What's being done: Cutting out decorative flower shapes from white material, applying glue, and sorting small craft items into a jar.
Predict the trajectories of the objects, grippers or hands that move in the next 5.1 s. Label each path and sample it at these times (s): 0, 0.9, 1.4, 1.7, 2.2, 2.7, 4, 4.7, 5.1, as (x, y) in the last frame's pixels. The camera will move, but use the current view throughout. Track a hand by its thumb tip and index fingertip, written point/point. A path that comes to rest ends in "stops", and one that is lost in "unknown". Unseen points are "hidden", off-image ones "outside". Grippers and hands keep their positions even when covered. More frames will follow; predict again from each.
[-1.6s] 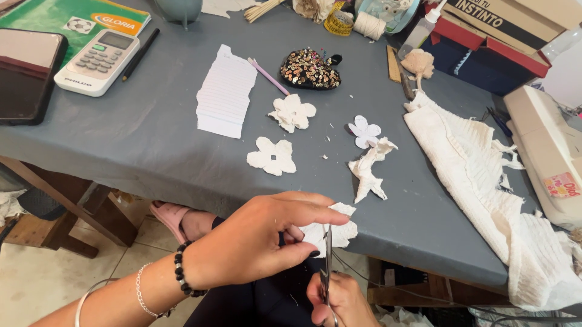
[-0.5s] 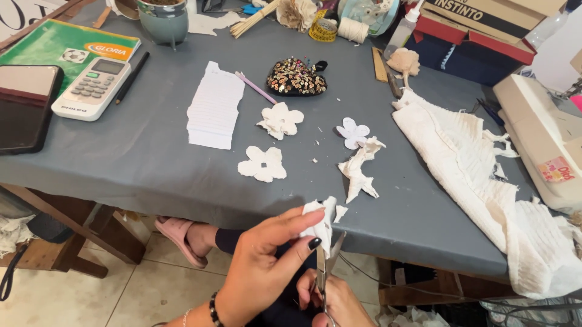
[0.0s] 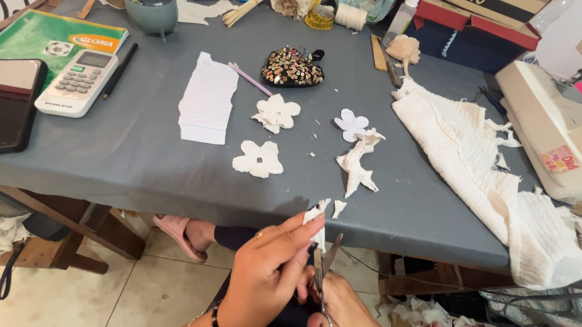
metal scissors: (320, 280) (319, 271) (315, 275) (319, 279) (375, 253) (379, 263) (321, 272) (329, 277) (394, 267)
white fabric flower cutout: (316, 223) (315, 229) (309, 227) (279, 216) (308, 256) (305, 240) (311, 231) (308, 222) (330, 256)
left hand: (301, 244)/(320, 225) (304, 248)/(311, 226) (298, 242)/(292, 226) (271, 224)/(267, 202) (302, 271)/(286, 249) (292, 250)/(312, 236) (297, 243)/(327, 209) (288, 241)/(310, 204) (290, 278)/(327, 246)
right hand: (321, 312)/(305, 299) (316, 307)/(314, 304) (315, 311)/(315, 302) (322, 313)/(309, 305) (321, 272)/(318, 263) (331, 287)/(332, 282) (315, 307)/(318, 302) (337, 312)/(303, 299) (335, 271)/(343, 255)

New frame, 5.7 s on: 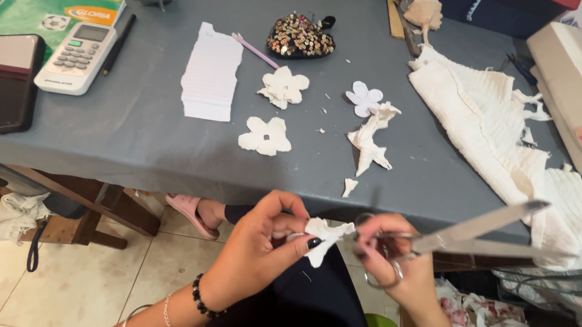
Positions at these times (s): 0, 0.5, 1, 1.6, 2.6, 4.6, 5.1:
metal scissors: (426, 243) (338, 265) (335, 257) (333, 254) (332, 248) hidden hidden
white fabric flower cutout: (325, 239) (337, 215) (329, 217) (323, 216) (329, 213) (290, 84) (289, 84)
left hand: (311, 239)/(300, 222) (322, 218)/(322, 205) (321, 218)/(318, 209) (316, 218)/(313, 208) (323, 219)/(306, 214) (280, 83)/(284, 70) (261, 142)/(260, 137)
right hand: (359, 253)/(363, 242) (331, 299)/(321, 293) (333, 295)/(330, 284) (328, 290)/(331, 285) (330, 289)/(324, 283) unknown

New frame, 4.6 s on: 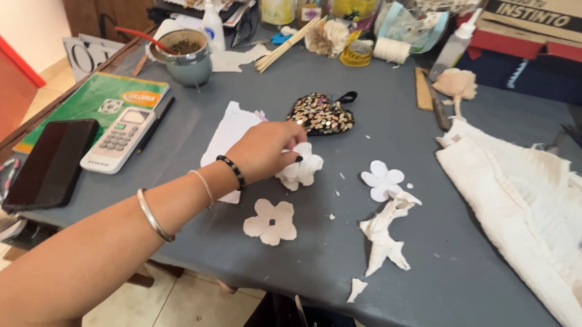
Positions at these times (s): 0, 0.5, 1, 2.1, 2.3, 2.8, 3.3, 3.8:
white fabric flower cutout: (271, 222) (269, 230) (301, 293) (327, 313) (317, 290) (334, 304) (332, 304) (333, 309)
left hand: (295, 158)/(300, 145) (268, 223)/(268, 217) (300, 280)/(331, 246) (313, 308)/(316, 304) (313, 295)/(317, 289) (326, 308)/(330, 304) (323, 312)/(328, 305) (318, 311)/(321, 304)

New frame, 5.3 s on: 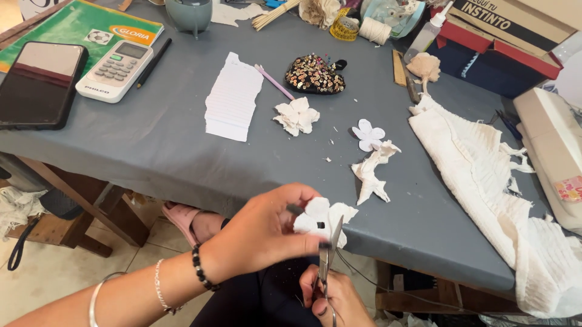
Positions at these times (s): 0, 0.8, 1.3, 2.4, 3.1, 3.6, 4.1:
left hand: (324, 245)/(322, 213) (308, 228)/(317, 205) (305, 220)/(313, 205) (301, 216)/(311, 203) (305, 244)/(306, 206) (304, 238)/(308, 204) (306, 237)/(314, 188)
right hand: (322, 302)/(311, 302) (316, 302)/(311, 299) (320, 300)/(313, 297) (317, 300)/(312, 298) (319, 301)/(320, 298) (312, 304)/(312, 298) (310, 303)/(315, 299)

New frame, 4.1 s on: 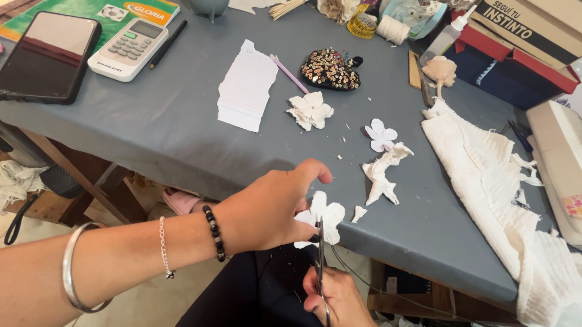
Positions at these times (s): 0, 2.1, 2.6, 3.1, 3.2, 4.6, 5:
metal scissors: (321, 263) hidden hidden (344, 271) (344, 268) hidden hidden
white fabric flower cutout: (319, 221) (318, 191) (321, 199) (322, 201) (323, 201) (323, 201) (319, 192)
left hand: (313, 234)/(324, 185) (315, 191)/(316, 194) (319, 198)/(308, 203) (305, 197)/(313, 203) (304, 196)/(314, 202) (311, 195)/(311, 200) (295, 188)/(304, 197)

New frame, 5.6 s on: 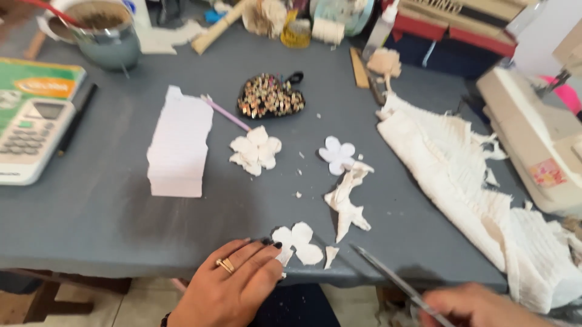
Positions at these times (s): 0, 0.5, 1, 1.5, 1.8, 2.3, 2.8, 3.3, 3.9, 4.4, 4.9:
metal scissors: (405, 289) (408, 208) (414, 206) stops
clear glue bottle: (378, 36) (378, 36) (376, 34) (376, 15) (333, 58) (310, 131) (326, 162) (332, 296) (317, 325) outside outside
white nozzle cap: (391, 13) (391, 13) (395, 2) outside (401, 4) (385, 135) (384, 162) (421, 284) (376, 326) outside (409, 257)
left hand: (267, 270)/(275, 265) (228, 227)/(251, 217) unknown
right hand: outside/(442, 321) (432, 233)/(433, 224) (385, 9)/(403, 6) outside (389, 12)/(386, 6) (375, 133)/(365, 109) (366, 136)/(356, 150) (374, 262)/(374, 253) outside outside (389, 260)/(385, 219)

